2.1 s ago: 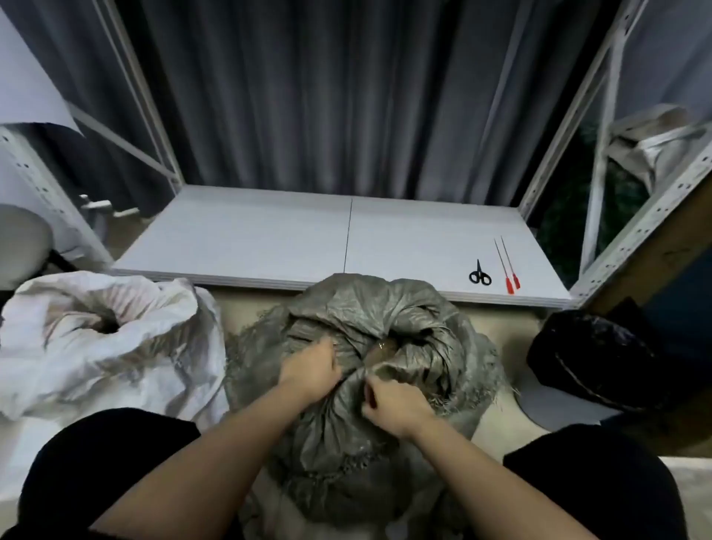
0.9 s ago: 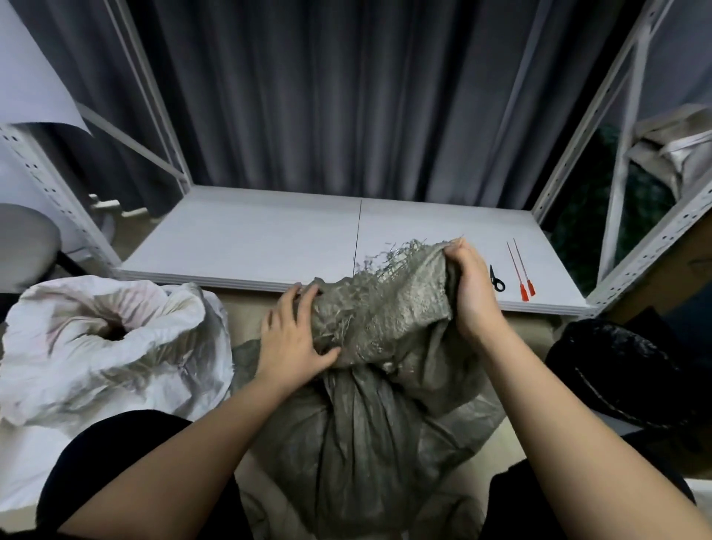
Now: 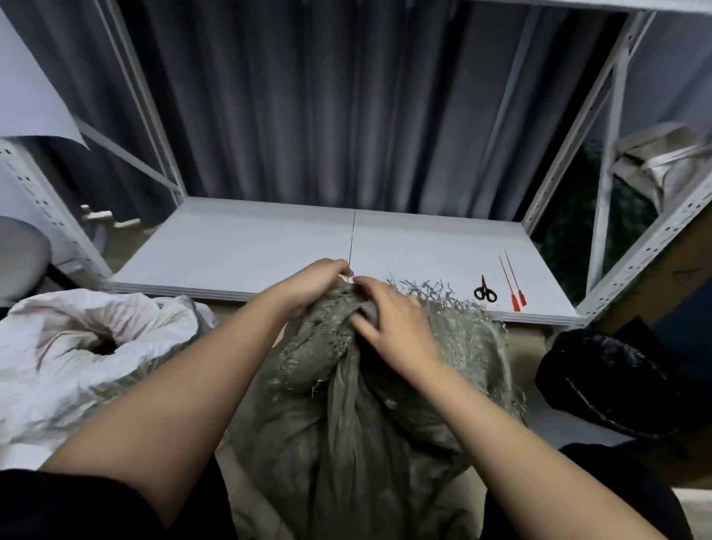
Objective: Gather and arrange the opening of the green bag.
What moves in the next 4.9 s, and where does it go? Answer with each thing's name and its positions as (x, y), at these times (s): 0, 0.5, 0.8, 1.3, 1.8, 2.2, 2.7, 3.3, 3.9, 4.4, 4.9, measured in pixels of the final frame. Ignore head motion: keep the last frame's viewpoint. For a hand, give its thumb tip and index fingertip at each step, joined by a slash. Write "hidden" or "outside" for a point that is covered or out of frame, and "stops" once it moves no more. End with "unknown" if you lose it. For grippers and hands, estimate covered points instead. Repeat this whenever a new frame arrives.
green woven bag: (362, 406) (379, 375) (388, 356) (383, 339) (413, 317) (404, 312) (423, 328) (400, 319) (407, 309) (393, 322) (387, 325)
left hand: (351, 272)/(358, 280) (363, 339)/(350, 340) (358, 265)/(369, 285) (372, 165)/(380, 153) (399, 326)/(385, 281) (321, 250)/(332, 248) (417, 317)/(409, 288) (332, 229)/(331, 226) (372, 261)/(377, 248) (344, 262)/(361, 274) (360, 274)/(363, 277)
right hand: (347, 311)/(353, 283) (445, 210)/(421, 219) (455, 183)/(450, 180) (374, 219)/(412, 136) (473, 93)/(469, 77) (500, 78)/(516, 78) (532, 106)/(509, 107) (551, 144)/(569, 132) (507, 90)/(526, 72) (437, 172)/(416, 189) (461, 153)/(457, 159)

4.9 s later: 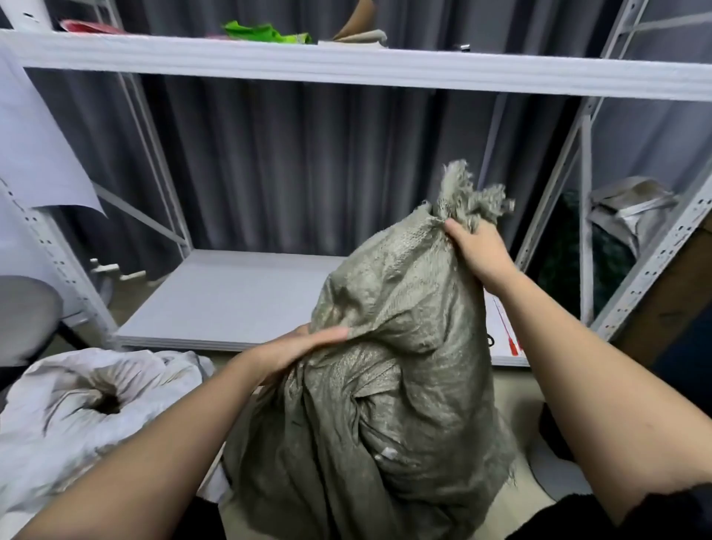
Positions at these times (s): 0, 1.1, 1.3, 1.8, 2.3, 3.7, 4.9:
left hand: (356, 331)/(359, 332) (378, 359)/(379, 320) (366, 317)/(370, 307) (333, 301)/(346, 304) (394, 335)/(388, 311) (392, 347)/(386, 328) (351, 329)/(355, 336)
right hand: (443, 219)/(440, 222) (397, 182)/(414, 199) (381, 177)/(370, 190) (414, 283)/(405, 278) (372, 184)/(366, 162) (386, 167)/(378, 137) (431, 262)/(411, 248)

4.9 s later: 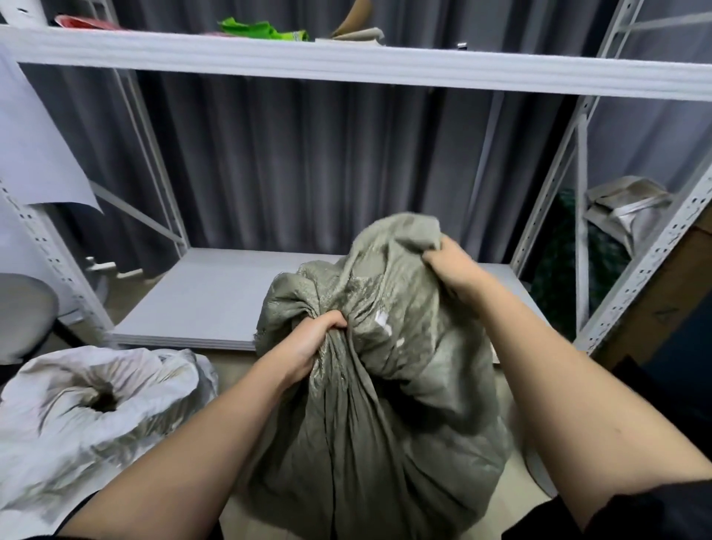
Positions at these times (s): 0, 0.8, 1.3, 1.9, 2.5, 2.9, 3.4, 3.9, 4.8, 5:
green woven bag: (376, 384) (375, 381) (372, 386) (371, 373) (370, 388) (355, 390) (366, 409) (364, 392) (361, 401) (369, 410)
left hand: (347, 326)/(352, 333) (348, 313)/(352, 318) (358, 314)/(359, 319) (367, 301)/(375, 299) (360, 290)/(384, 299) (396, 286)/(395, 296) (395, 391)/(358, 326) (378, 348)/(369, 328) (385, 369)/(373, 372) (381, 370)/(366, 340)
right hand: (427, 260)/(408, 245) (430, 214)/(475, 205) (419, 254)/(415, 252) (336, 192)/(325, 159) (351, 345)/(354, 315) (339, 329)/(338, 302) (349, 301)/(345, 302) (346, 299)/(344, 312) (361, 341)/(358, 329) (380, 338)/(381, 337)

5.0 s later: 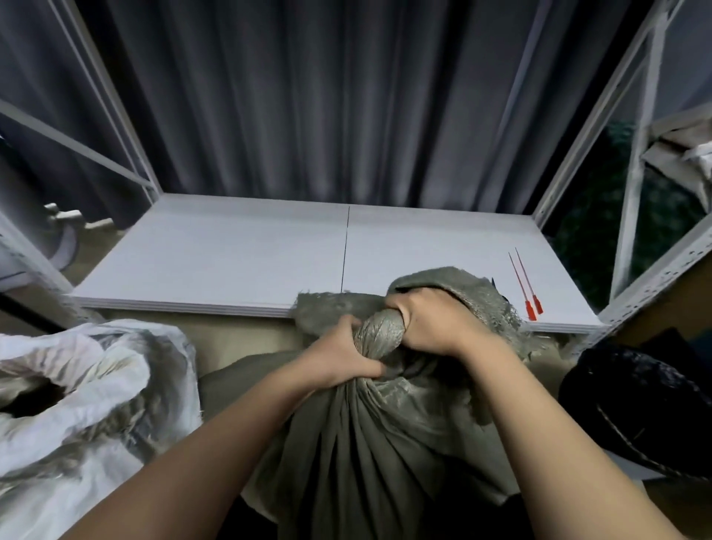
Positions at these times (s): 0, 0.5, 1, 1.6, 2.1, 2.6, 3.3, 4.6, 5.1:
green woven bag: (373, 418) (370, 438) (382, 423) (382, 423) (382, 417) (376, 411) (378, 419) (380, 436) (371, 416)
left hand: (389, 365)/(369, 322) (366, 379)/(375, 314) (372, 328)/(364, 344) (399, 342)/(387, 353) (390, 332)/(390, 344) (364, 323)/(387, 341) (385, 340)/(395, 343) (404, 365)/(394, 319) (366, 308)/(367, 308)
right hand: (388, 323)/(390, 320) (402, 349)/(385, 342) (392, 296)/(399, 287) (460, 286)/(454, 259) (408, 290)/(424, 246) (444, 327)/(439, 285) (396, 357)/(370, 295) (423, 335)/(412, 317) (383, 326)/(409, 344)

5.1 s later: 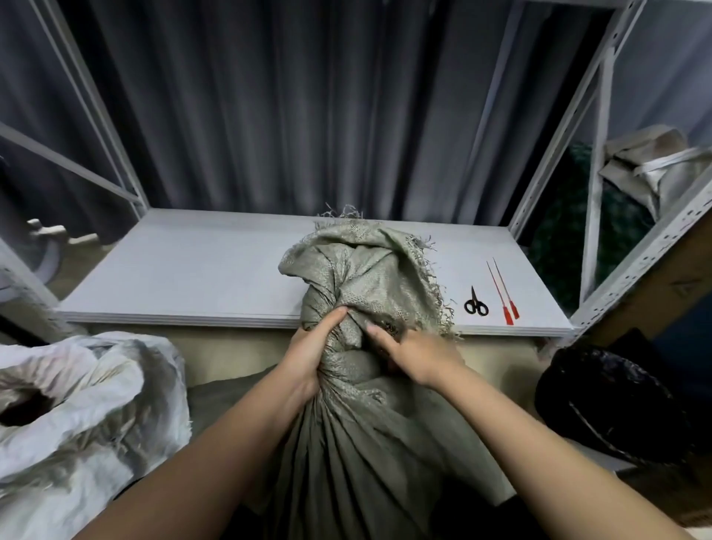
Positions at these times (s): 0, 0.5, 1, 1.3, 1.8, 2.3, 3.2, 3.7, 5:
green woven bag: (356, 412) (362, 406) (356, 410) (354, 412) (367, 421) (359, 431) (341, 434) (340, 434) (351, 421)
left hand: (350, 311)/(351, 312) (378, 339)/(370, 329) (344, 320)/(360, 339) (344, 322)/(366, 338) (381, 372)/(368, 350) (354, 341)/(352, 347) (351, 320)/(362, 338) (393, 375)/(373, 347) (376, 324)/(369, 314)
right hand: (366, 327)/(391, 345) (377, 250)/(388, 232) (357, 352)/(318, 279) (372, 363)/(332, 281) (383, 303)/(377, 296) (374, 337)/(387, 307) (341, 386)/(346, 338) (337, 365)/(329, 361) (353, 362)/(353, 352)

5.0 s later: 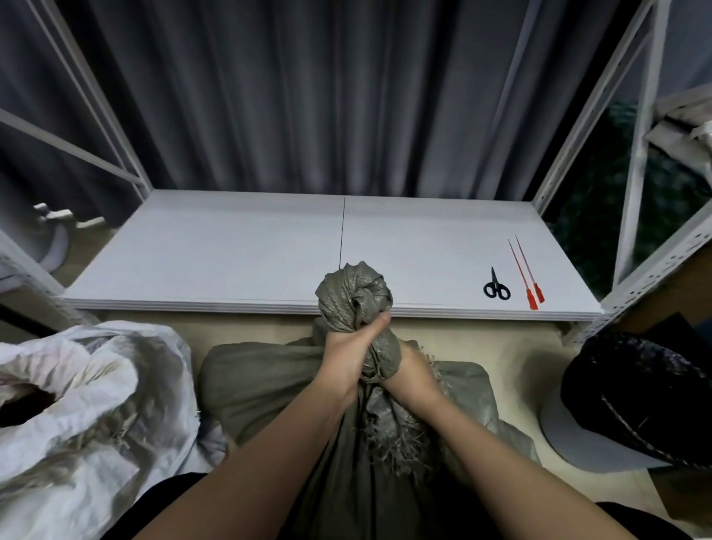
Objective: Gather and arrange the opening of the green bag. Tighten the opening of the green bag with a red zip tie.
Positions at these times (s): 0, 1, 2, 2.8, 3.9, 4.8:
green woven bag: (362, 423) (374, 423) (407, 350) (401, 361) (374, 424) (374, 435)
red zip tie: (524, 278) (524, 278) (519, 271) (515, 249) (423, 337) (408, 348)
left hand: (389, 317)/(381, 306) (392, 312)/(384, 296) (416, 305)/(413, 300) (419, 320)/(413, 308) (401, 343)/(381, 325) (393, 333)/(358, 314)
right hand: (364, 358)/(364, 346) (389, 348)/(404, 312) (527, 313)/(527, 295) (540, 268)/(544, 267) (419, 340)/(425, 332) (393, 335)/(410, 337)

